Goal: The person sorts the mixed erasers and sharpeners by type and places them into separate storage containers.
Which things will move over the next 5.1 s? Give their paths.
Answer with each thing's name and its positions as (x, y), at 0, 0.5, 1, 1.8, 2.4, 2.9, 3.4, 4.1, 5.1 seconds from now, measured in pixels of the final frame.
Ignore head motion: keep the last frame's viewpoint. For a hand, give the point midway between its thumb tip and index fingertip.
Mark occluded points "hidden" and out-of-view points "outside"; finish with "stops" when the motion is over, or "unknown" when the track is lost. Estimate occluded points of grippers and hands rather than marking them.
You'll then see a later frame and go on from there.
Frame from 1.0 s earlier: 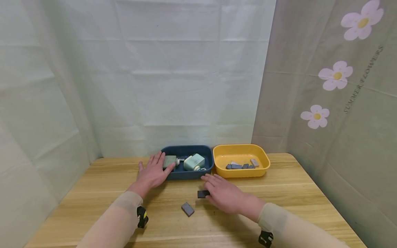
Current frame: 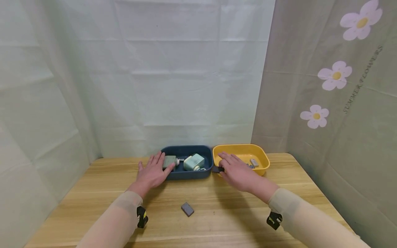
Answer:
black rectangular eraser: (218, 169) (228, 158) (235, 155) (240, 155) hidden hidden hidden (241, 161) (241, 161)
right hand: (215, 172) (225, 161) (232, 158) (236, 155) (231, 151) (226, 153) (213, 159) (197, 173) (181, 198)

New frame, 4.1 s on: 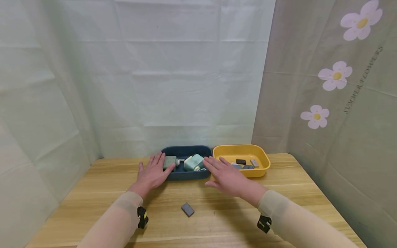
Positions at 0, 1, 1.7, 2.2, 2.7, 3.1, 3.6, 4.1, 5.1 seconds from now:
gray rectangular eraser: (188, 209) (188, 209) (187, 210) (189, 209) (196, 203) (205, 193) (220, 177) (231, 165) (241, 158)
right hand: (197, 173) (181, 198) (180, 208) (181, 208) (189, 202) (200, 194) (214, 178) (225, 167) (236, 159)

